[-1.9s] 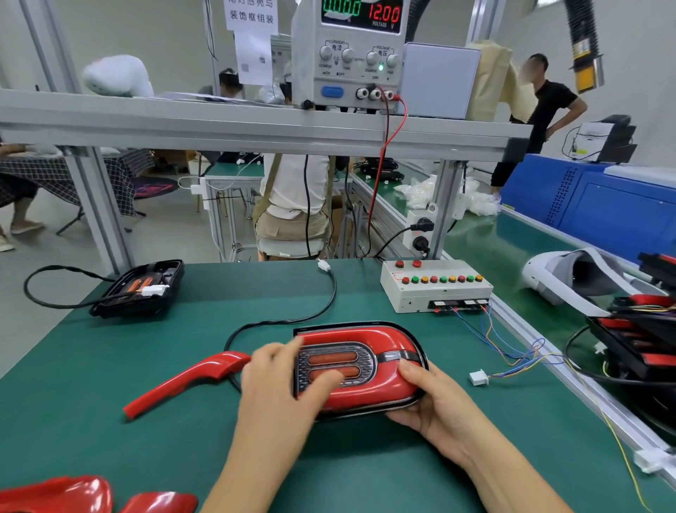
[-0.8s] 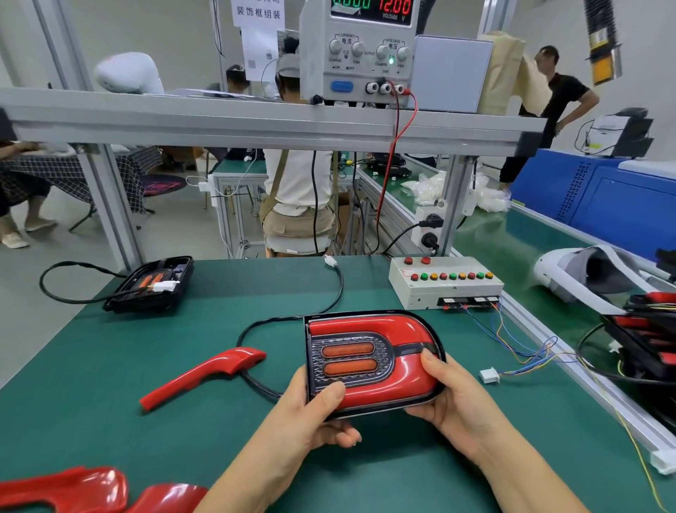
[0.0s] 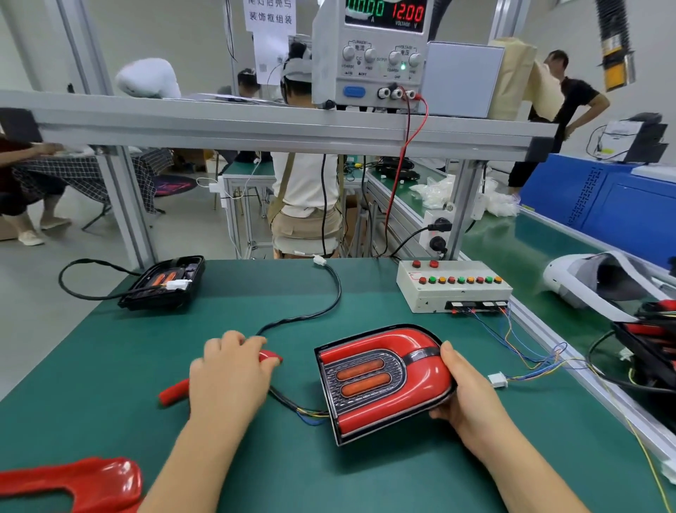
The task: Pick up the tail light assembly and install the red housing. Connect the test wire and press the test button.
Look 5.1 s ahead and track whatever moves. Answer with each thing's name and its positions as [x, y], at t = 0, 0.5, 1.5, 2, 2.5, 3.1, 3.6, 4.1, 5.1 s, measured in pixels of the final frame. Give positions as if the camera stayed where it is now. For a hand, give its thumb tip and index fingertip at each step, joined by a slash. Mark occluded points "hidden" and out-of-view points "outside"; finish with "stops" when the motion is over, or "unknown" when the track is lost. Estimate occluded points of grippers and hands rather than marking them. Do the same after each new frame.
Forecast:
red and black tail light with cable: [382, 381] [381, 394] [368, 398] [369, 385] [366, 392] [369, 384] [371, 388] stops
curved red housing strip: [217, 376] [170, 370] [171, 363] stops
test wire with white connector: [497, 380] [497, 380] [497, 380] [497, 380] [497, 380] [500, 381] [458, 310] [447, 319] [439, 331]
left hand: [278, 351]/[266, 336] [207, 350]/[199, 340] [324, 313]/[320, 315] [365, 334]/[360, 337] [403, 270]/[410, 275] [387, 300]/[392, 298] [413, 311]/[415, 317] [415, 319]/[430, 327] [426, 336]/[433, 336]
right hand: [437, 343]/[418, 356] [434, 342]/[418, 367] [414, 343]/[399, 349] [424, 293]/[401, 299] [379, 314]/[368, 324] [519, 375]/[504, 361] [468, 313]/[458, 313] [452, 327]/[450, 323] [440, 340]/[439, 340]

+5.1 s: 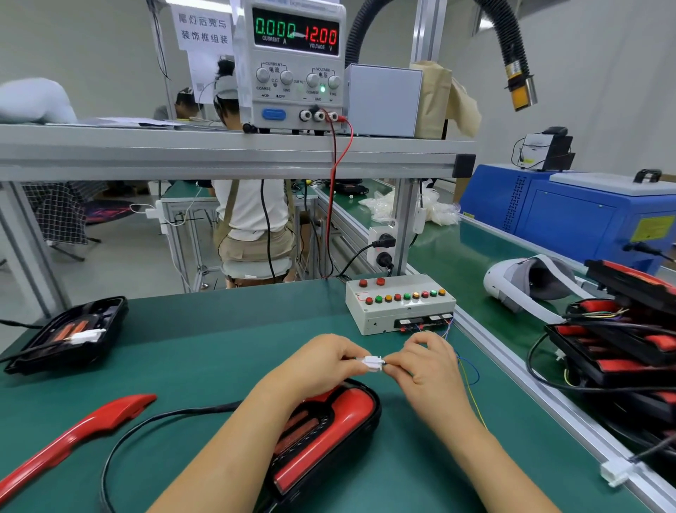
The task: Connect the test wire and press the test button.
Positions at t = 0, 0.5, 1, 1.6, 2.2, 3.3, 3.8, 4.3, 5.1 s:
red and black tail light with cable: [319, 434] [309, 432] [326, 443] [313, 377] stops
test wire with white connector: [378, 364] [388, 364] [397, 381] stops
left hand: [372, 364]/[380, 362] [332, 332]/[316, 348] [321, 387]/[316, 419] [272, 354]/[294, 373] stops
right hand: [387, 367]/[386, 367] [397, 358]/[391, 356] [397, 371]/[377, 352] [400, 354]/[389, 341] [389, 322]/[370, 290] [404, 318]/[390, 290] [404, 321]/[390, 291] [448, 311]/[438, 281] [444, 313]/[436, 286]

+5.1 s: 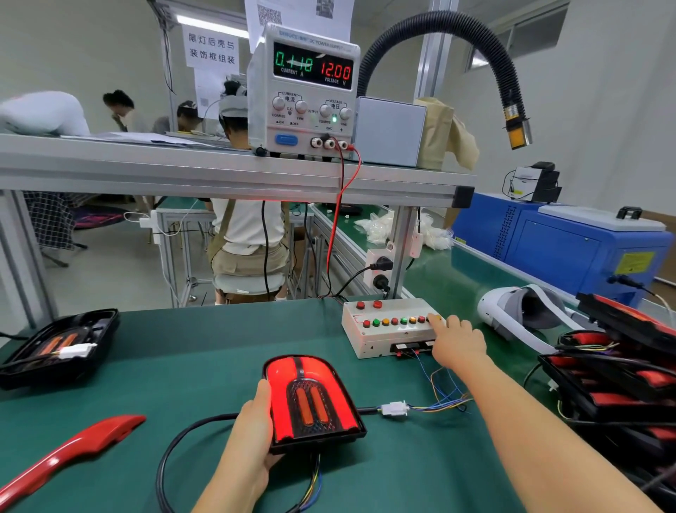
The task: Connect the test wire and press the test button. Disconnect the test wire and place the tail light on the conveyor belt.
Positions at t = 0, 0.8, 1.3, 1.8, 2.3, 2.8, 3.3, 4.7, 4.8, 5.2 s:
red and black tail light with cable: [312, 400] [315, 400] [291, 406] [284, 405] [289, 406] [305, 387] [324, 363] [472, 324] [501, 321] [533, 312]
left hand: [266, 378]/[287, 394] [293, 365]/[295, 357] [385, 400]/[374, 394] [385, 416]/[372, 402] [224, 437]/[195, 446] [249, 401]/[263, 401] [259, 350]/[257, 336] [379, 400]/[357, 342] [406, 388]/[400, 348] [468, 382]/[470, 355]
right hand: [441, 339]/[433, 311] [407, 393]/[403, 391] [400, 405]/[401, 404] [428, 391]/[417, 385] [330, 387]/[355, 421] [317, 408]/[327, 415] [334, 394]/[331, 396] [461, 345]/[459, 347] [490, 338]/[486, 342] [519, 322]/[530, 336]

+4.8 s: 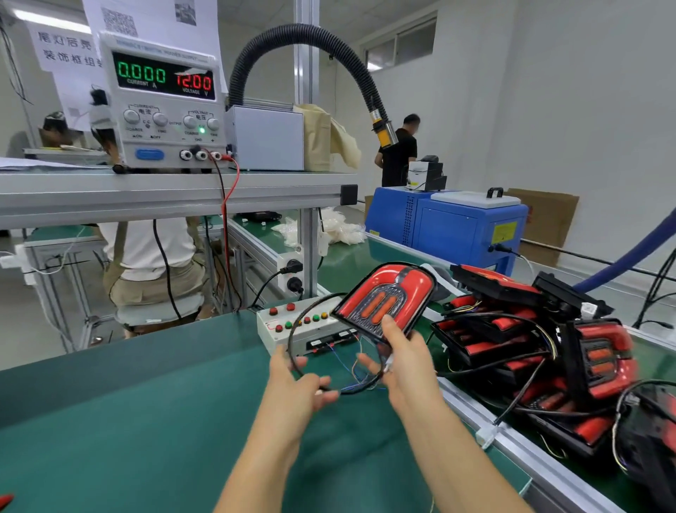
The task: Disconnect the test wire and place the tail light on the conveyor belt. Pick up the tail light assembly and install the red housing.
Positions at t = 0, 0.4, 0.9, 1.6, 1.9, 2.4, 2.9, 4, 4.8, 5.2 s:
red and black tail light with cable: [384, 301] [416, 288] [400, 310] [401, 321] [399, 327] [392, 328] [396, 333] stops
black tail light assembly with cable: outside outside outside outside outside outside outside outside [166, 393] [212, 431]
left hand: [312, 382]/[303, 345] [372, 362]/[373, 337] [382, 364]/[380, 341] [378, 372]/[381, 361] [358, 379]/[377, 363] [123, 385]/[129, 374] [16, 397]/[9, 382] outside [162, 425]/[163, 398] [180, 503]/[199, 433]
right hand: [380, 319]/[380, 323] [409, 299]/[422, 309] [418, 308]/[436, 304] [412, 332]/[436, 309] [411, 347]/[434, 323] [369, 338]/[392, 315] [181, 435]/[193, 404] [185, 436]/[188, 420] [238, 372]/[253, 368] [240, 382]/[245, 398]

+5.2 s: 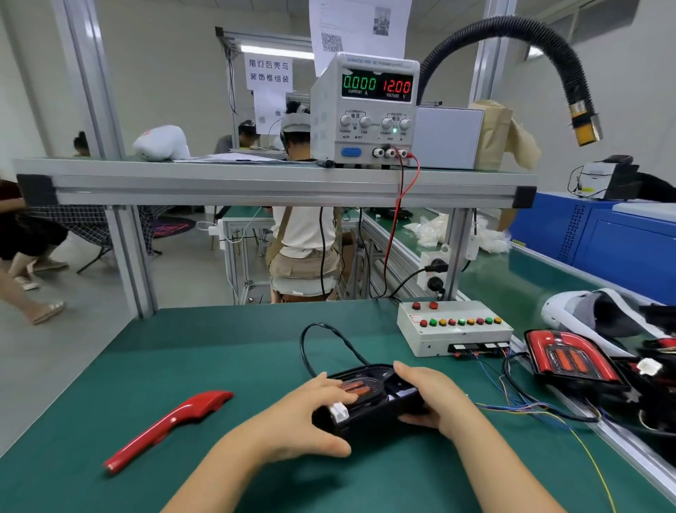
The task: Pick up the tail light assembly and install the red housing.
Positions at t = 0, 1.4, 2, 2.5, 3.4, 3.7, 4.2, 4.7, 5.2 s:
black tail light assembly with cable: [370, 398] [345, 438] [343, 454] [343, 455] [344, 455] [341, 456] [339, 454] [341, 459] [340, 466]
curved red housing strip: [169, 423] [159, 421] [327, 405] [337, 409] [341, 409] [342, 409] [342, 412] [343, 418] [333, 421]
left hand: [349, 446]/[361, 395] [177, 421]/[172, 411] [336, 385]/[340, 365] [335, 394]/[342, 386] [348, 387]/[351, 371] [340, 391]/[345, 374] [347, 401]/[351, 393] [344, 402]/[349, 404] [350, 376]/[324, 418]
right hand: [391, 363]/[391, 378] [386, 408]/[372, 408] [392, 403]/[361, 413] [396, 400]/[368, 403] [393, 401]/[367, 402] [394, 403]/[368, 403] [389, 400]/[368, 405] [387, 404]/[370, 409] [387, 409]/[371, 409]

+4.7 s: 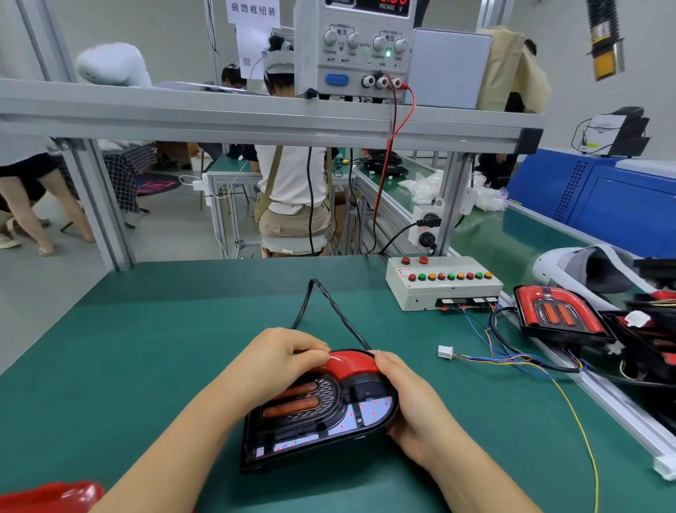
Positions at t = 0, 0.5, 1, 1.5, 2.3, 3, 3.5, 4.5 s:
black tail light assembly with cable: [320, 406] [319, 413] [321, 413] [322, 407] [323, 408] [326, 395] [326, 394] [335, 396]
curved red housing strip: [322, 367] [313, 371] [316, 371] [316, 368] [308, 374] [315, 362] [315, 362] hidden
curved red housing strip: [44, 500] [44, 500] [44, 500] [44, 500] [58, 464] [163, 370] [185, 378] [172, 378]
curved red housing strip: hidden hidden hidden hidden [168, 495] [215, 392] [222, 393] [330, 362]
left hand: [326, 353]/[330, 355] [333, 327]/[305, 368] [322, 327]/[323, 340] [333, 324]/[295, 364] outside/[167, 429] [152, 375]/[177, 353] [219, 410]/[216, 380] [330, 366]/[339, 332]
right hand: [370, 354]/[353, 359] [369, 359]/[353, 359] [370, 357]/[355, 355] [366, 365]/[354, 371] [363, 374]/[355, 377] [366, 367]/[361, 374] [366, 368]/[361, 374] [378, 360]/[354, 377]

